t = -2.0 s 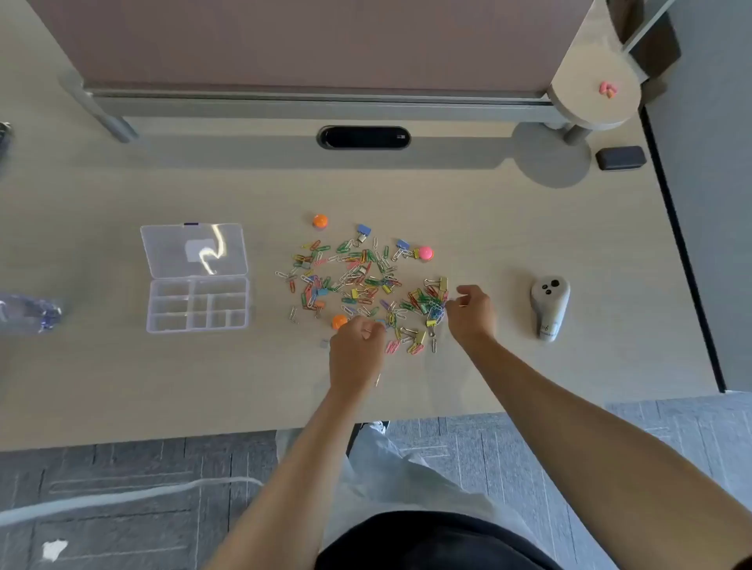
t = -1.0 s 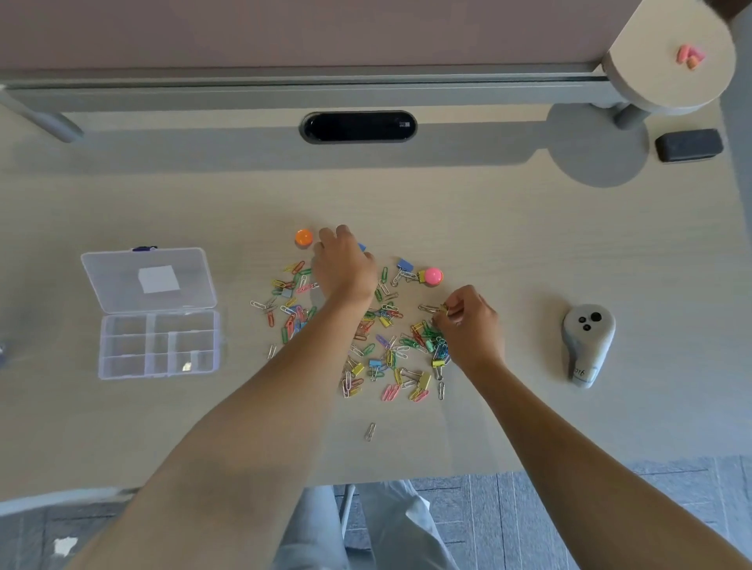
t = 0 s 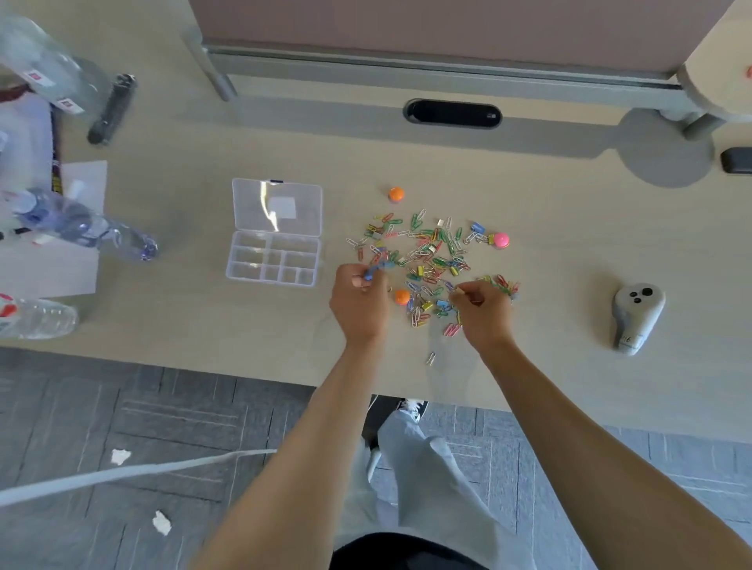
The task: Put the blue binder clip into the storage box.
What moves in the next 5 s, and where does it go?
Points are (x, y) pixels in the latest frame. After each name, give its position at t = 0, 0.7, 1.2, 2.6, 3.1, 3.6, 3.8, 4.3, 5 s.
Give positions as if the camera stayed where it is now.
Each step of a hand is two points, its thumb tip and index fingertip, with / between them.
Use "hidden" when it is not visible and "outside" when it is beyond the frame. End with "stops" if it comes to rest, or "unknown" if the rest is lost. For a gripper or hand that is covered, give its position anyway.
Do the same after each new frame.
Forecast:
clear plastic storage box: (275, 234) (275, 234) (275, 234) (298, 264) (290, 281) (280, 294) stops
blue binder clip: (370, 275) (328, 287) (327, 304) (309, 322) (305, 339) (282, 342) (277, 329) (306, 306) (295, 308)
yellow binder clip: (457, 289) (392, 267) (386, 294) (333, 301) (322, 310) (321, 315) (324, 317) (319, 313) (319, 313)
left hand: (376, 270)/(373, 273) (326, 292)/(324, 287) (326, 309)/(325, 308) (305, 326)/(303, 327) (302, 345)/(299, 342) (278, 346)/(280, 345) (273, 334)/(275, 330) (302, 310)/(304, 306) (294, 331)/(301, 313)
right hand: (456, 295)/(454, 292) (395, 276)/(390, 277) (387, 294)/(386, 290) (338, 295)/(341, 296) (324, 300)/(328, 302) (326, 308)/(326, 308) (327, 306)/(329, 307) (344, 310)/(341, 316) (343, 322)/(332, 316)

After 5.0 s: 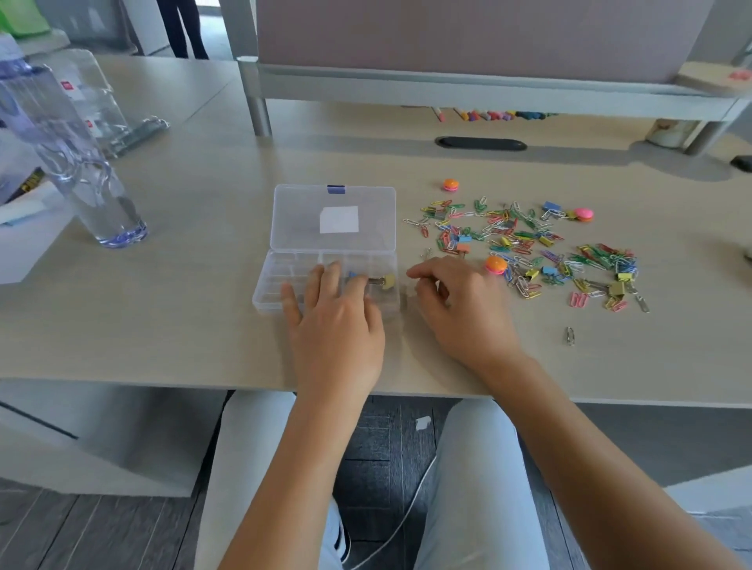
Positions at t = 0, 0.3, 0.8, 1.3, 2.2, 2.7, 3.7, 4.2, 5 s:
blue binder clip: (552, 208) (552, 208) (552, 208) (552, 208) (546, 195) (668, 248) (599, 260) (446, 256) (381, 276)
yellow binder clip: (616, 289) (616, 289) (616, 289) (616, 289) (616, 289) (587, 277) (518, 249) (372, 272) (313, 266)
left hand: (359, 296)/(362, 281) (375, 288)/(368, 268) (480, 260)/(470, 251) (536, 196)/(534, 192) (516, 201)/(520, 197) (623, 280)/(622, 260) (527, 257)/(531, 238) (367, 271)/(365, 271) (310, 266)/(310, 262)
right hand: (432, 281)/(414, 275) (466, 293)/(451, 290) (549, 284)/(534, 279) (578, 227)/(577, 218) (542, 189)/(553, 192) (678, 249)/(668, 243) (596, 268)/(604, 261) (446, 256)/(453, 251) (381, 260)/(386, 262)

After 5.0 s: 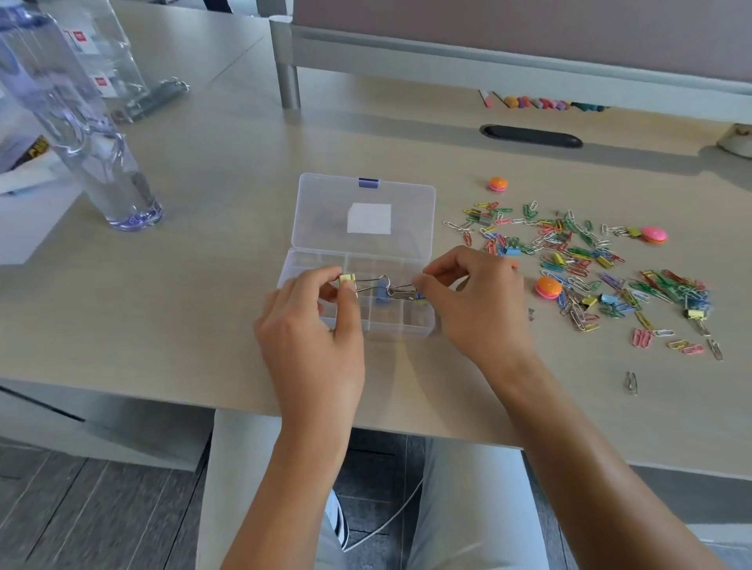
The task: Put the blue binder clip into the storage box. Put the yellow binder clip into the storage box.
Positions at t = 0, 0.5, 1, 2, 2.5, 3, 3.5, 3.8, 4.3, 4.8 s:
yellow binder clip: (347, 280) (356, 274) (366, 277) (386, 284) (388, 286) stops
bunch of blue, orange and yellow binder clips: hidden hidden hidden hidden hidden hidden hidden (526, 233) (512, 256) hidden
left hand: (345, 282)/(344, 276) (351, 275)/(355, 269) (381, 266)/(382, 266) (402, 310)/(400, 299) (462, 297)/(458, 283) (532, 277)/(519, 259) (515, 255)/(508, 250) (534, 231)/(531, 221) (515, 232)/(528, 227) (513, 242)/(511, 233)
right hand: (422, 275)/(427, 278) (421, 277)/(427, 281) (467, 272)/(459, 284) (466, 279)/(461, 293) (540, 299)/(532, 309) (617, 318)/(615, 313) (572, 261)/(564, 242) (564, 255)/(559, 252) (581, 266)/(566, 251) (607, 235)/(601, 230)

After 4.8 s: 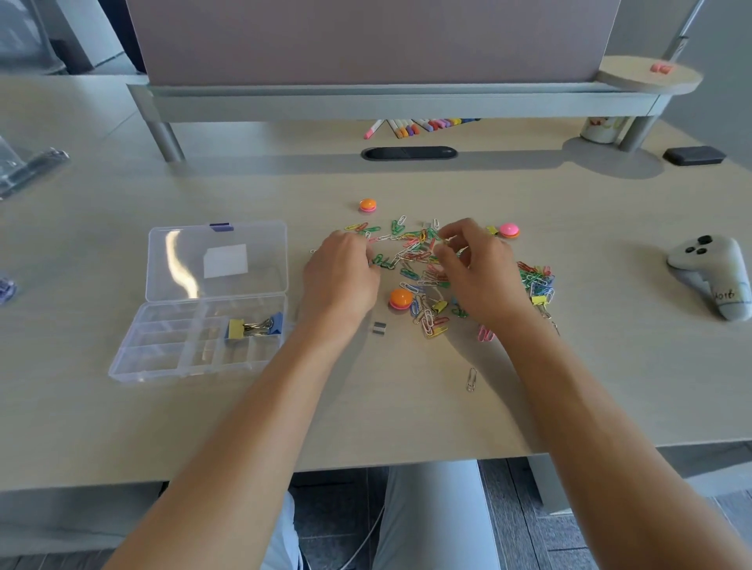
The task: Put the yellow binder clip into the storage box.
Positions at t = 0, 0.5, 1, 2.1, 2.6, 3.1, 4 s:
bunch of yellow and green binder clips: hidden (502, 233) hidden hidden hidden (539, 302) hidden
left hand: (366, 261)/(367, 252) (366, 248)/(365, 253) (356, 234)/(350, 229) (371, 271)/(379, 257) (376, 282)/(395, 260) (433, 291)/(448, 272) (447, 266)/(442, 273)
right hand: (441, 242)/(440, 237) (512, 235)/(483, 240) (493, 238)/(476, 243) (455, 260)/(476, 275) (503, 264)/(495, 251) (545, 287)/(545, 293) (537, 300)/(555, 305)

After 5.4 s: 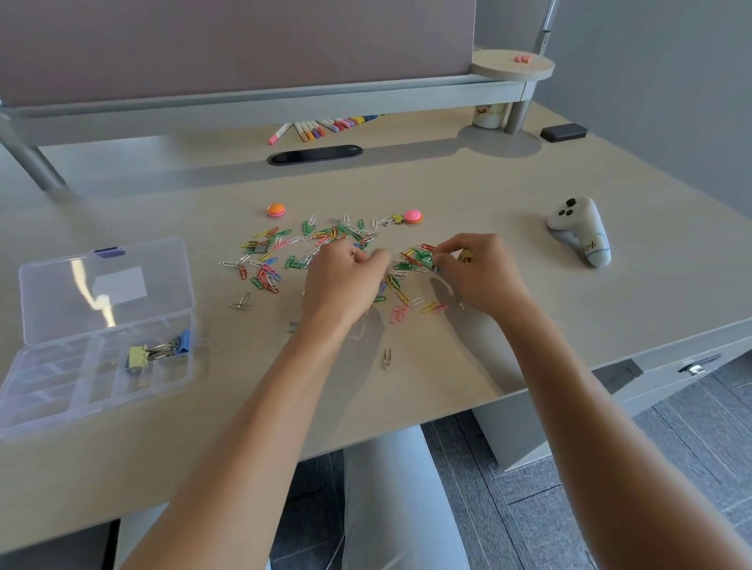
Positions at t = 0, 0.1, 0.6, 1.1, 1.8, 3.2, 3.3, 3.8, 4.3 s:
bunch of blue, orange and yellow binder clips: hidden hidden (347, 264) (336, 273) hidden (169, 388) (146, 398) (229, 391) (216, 399)
bunch of yellow and green binder clips: (464, 255) (455, 257) hidden hidden (465, 226) (316, 364) (281, 376) (258, 395) (254, 392)
left hand: (377, 258)/(365, 276) (372, 251)/(362, 262) (343, 251)/(357, 253) (338, 252)/(343, 252) (392, 198)/(388, 215) (158, 369)/(157, 390) (136, 379)/(139, 397) (149, 333)/(232, 329) (146, 397)/(170, 380)
right hand: (441, 253)/(435, 257) (431, 263)/(430, 258) (434, 255)/(427, 254) (416, 267)/(430, 268) (468, 200)/(450, 214) (320, 325)/(310, 344) (292, 335)/(277, 350) (316, 317)/(266, 320) (290, 385)/(301, 361)

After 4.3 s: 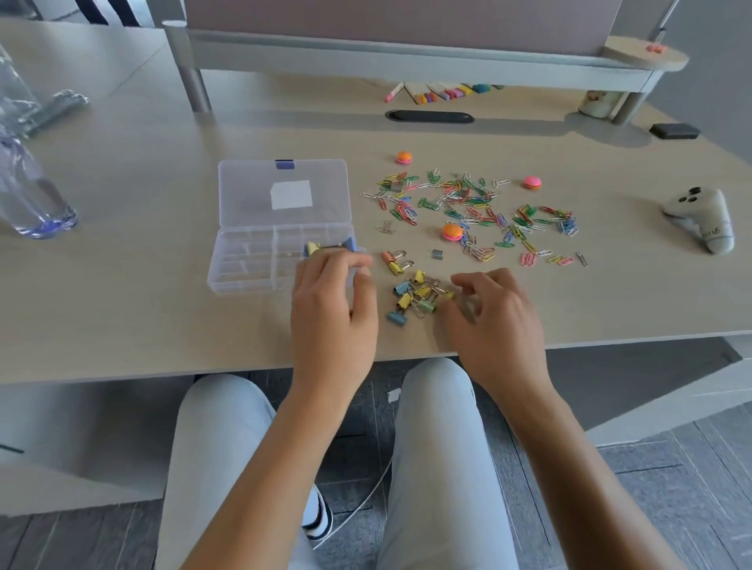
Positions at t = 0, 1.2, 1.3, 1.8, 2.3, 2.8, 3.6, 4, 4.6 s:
small light blue binder clip: (397, 319) (397, 319) (397, 319) (397, 319) (397, 319) (397, 319) (397, 319) (391, 314) (356, 319)
small green binder clip: (425, 307) (425, 307) (425, 307) (425, 307) (425, 307) (425, 307) (425, 307) (432, 302) (447, 295)
left hand: (356, 271)/(366, 265) (344, 327)/(332, 280) (342, 328)/(332, 281) (342, 327)/(332, 280) (342, 326)/(330, 280) (342, 326)/(330, 280) (388, 321)/(372, 295) (401, 317)/(383, 311) (360, 326)/(355, 314)
right hand: (448, 294)/(452, 279) (354, 260)/(355, 260) (355, 260)/(358, 259) (355, 261)/(359, 261) (368, 262)/(349, 275) (368, 265)/(351, 270) (444, 293)/(434, 286) (450, 304)/(433, 292) (448, 303)/(452, 291)

